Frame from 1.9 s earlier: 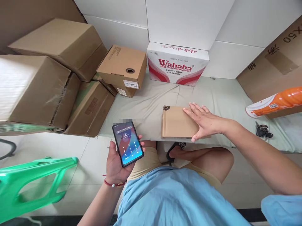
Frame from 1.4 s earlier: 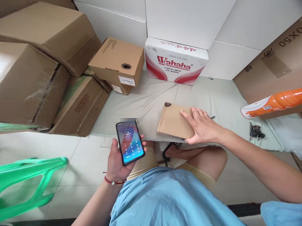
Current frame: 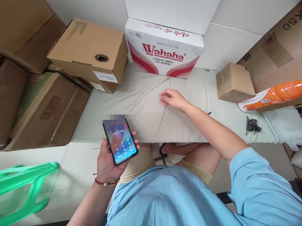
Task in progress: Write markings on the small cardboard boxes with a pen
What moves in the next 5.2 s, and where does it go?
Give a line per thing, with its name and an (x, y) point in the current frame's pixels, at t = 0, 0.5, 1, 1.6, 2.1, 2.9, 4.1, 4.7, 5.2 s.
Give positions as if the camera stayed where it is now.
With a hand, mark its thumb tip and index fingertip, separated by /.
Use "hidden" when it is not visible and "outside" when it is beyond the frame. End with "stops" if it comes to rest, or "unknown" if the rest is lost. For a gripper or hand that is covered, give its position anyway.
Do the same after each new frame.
black smartphone: (120, 140) (105, 150) (108, 145) (122, 121) (120, 121) (116, 122) stops
flat cardboard box with printed text: (90, 50) (90, 53) (179, 125) (178, 107) (178, 107) (173, 108) (157, 103) (184, 110) (184, 113)
left hand: (107, 137)/(126, 130) (88, 148)/(110, 137) (90, 146)/(114, 135) (109, 117)/(121, 117) unknown
right hand: (157, 98)/(160, 97) (98, 60)/(109, 66) (188, 108)/(185, 110) (208, 100)/(209, 102) (221, 121)/(220, 120) (192, 123)/(190, 114) (183, 134)/(187, 121) (195, 131)/(202, 116) (203, 132)/(206, 121)

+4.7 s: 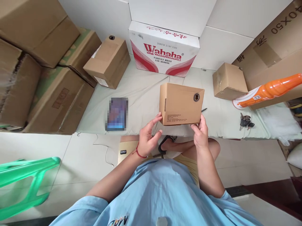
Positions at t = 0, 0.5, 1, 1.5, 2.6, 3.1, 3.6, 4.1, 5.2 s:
flat cardboard box with printed text: (181, 105) (181, 108) (182, 115) (175, 125) (180, 115) (175, 116) (177, 119) (171, 104) (171, 104)
pen with black grip: (204, 110) (204, 110) (204, 110) (204, 110) (204, 110) (204, 110) (204, 110) (204, 110) (196, 93)
left hand: (161, 129)/(162, 117) (162, 133)/(164, 120) (153, 139)/(153, 123) (153, 130)/(153, 116) (154, 130)/(158, 128) (144, 131)/(146, 121) (145, 135)/(145, 118) (151, 123)/(149, 118) (174, 107)/(174, 102)
right hand: (191, 124)/(198, 111) (198, 124)/(201, 115) (198, 131)/(209, 116) (199, 121)/(200, 115) (190, 137)/(204, 121) (196, 130)/(199, 116) (207, 122)/(199, 127) (204, 114)/(201, 112) (189, 90)/(190, 91)

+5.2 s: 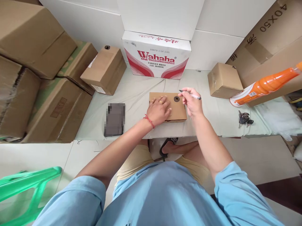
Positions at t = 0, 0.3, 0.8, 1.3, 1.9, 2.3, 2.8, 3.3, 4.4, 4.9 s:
right hand: (183, 91)/(184, 92) (182, 94)/(182, 94) (181, 96)/(181, 98) (180, 96)/(179, 97) (179, 97)/(178, 98) (180, 97)/(181, 100) (182, 97)/(183, 101) (181, 95)/(181, 97) (184, 96)/(185, 100) (182, 97)/(183, 100)

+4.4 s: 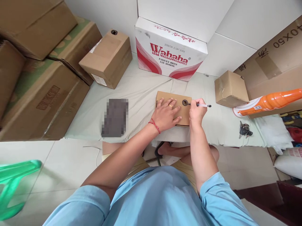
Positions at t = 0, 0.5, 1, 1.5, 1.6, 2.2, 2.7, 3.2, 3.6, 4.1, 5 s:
black smartphone: (115, 118) (115, 118) (115, 118) (115, 118) (115, 118) (117, 113) (111, 113) (146, 115) (181, 117) (186, 120) (192, 125)
pen with black grip: (201, 105) (200, 105) (210, 113) (224, 137) (221, 135) (207, 116) stops
right hand: (193, 101)/(194, 105) (191, 101)/(192, 105) (208, 104)/(206, 106) (219, 128)/(219, 126) (217, 127)/(217, 124) (213, 126)/(213, 123) (213, 126)/(211, 124) (213, 126)/(211, 124) (215, 127)/(212, 125) (181, 144)/(180, 133) (191, 143)/(185, 129)

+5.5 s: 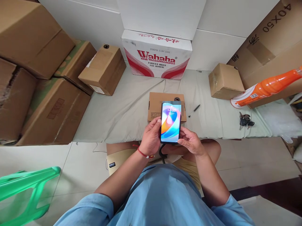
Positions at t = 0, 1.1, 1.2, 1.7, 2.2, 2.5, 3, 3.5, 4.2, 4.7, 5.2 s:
black smartphone: (171, 122) (124, 122) stops
flat cardboard box with printed text: (167, 107) (167, 108) (166, 108) (169, 117) (242, 67) (240, 72) stops
long taped cardboard box: (103, 70) (103, 70) (103, 70) (103, 70) (103, 70) (103, 70) (106, 68) (116, 101) (179, 137) (176, 135) (184, 134)
left hand: (164, 119)/(164, 119) (136, 122)/(135, 116) (141, 122)/(140, 116) (146, 128)/(148, 120) (138, 135)/(142, 137) (111, 120)/(116, 122) (114, 83)/(87, 72) (73, 116)/(78, 114) (149, 131)/(158, 136) (146, 132)/(149, 132) (153, 129)/(159, 132)
right hand: (178, 140)/(173, 126) (181, 95)/(179, 98) (180, 96)/(179, 98) (183, 112)/(182, 113) (270, 64)/(253, 75) (211, 107)/(211, 107) (209, 119)/(207, 117) (208, 118)/(207, 117) (206, 127)/(200, 124) (203, 136)/(202, 124) (215, 151)/(224, 134)

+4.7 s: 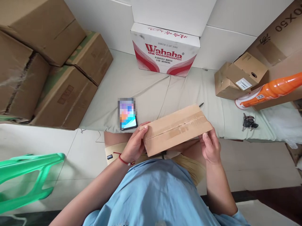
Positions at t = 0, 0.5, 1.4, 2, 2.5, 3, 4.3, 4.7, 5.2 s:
long taped cardboard box: (177, 130) (187, 128) (181, 126) (188, 128) (185, 129) (184, 130) (173, 114) (175, 120) (174, 121)
pen with black grip: (201, 105) (201, 105) (201, 105) (201, 105) (201, 105) (201, 105) (202, 104) (201, 108) (214, 109)
left hand: (149, 123)/(152, 124) (155, 122)/(161, 126) (148, 124)/(150, 117) (162, 137)/(156, 117) (154, 139)/(150, 120) (151, 137)/(149, 132) (174, 125)/(178, 107) (176, 130)/(183, 115) (176, 130)/(183, 117)
right hand: (204, 132)/(204, 121) (216, 145)/(226, 129) unknown

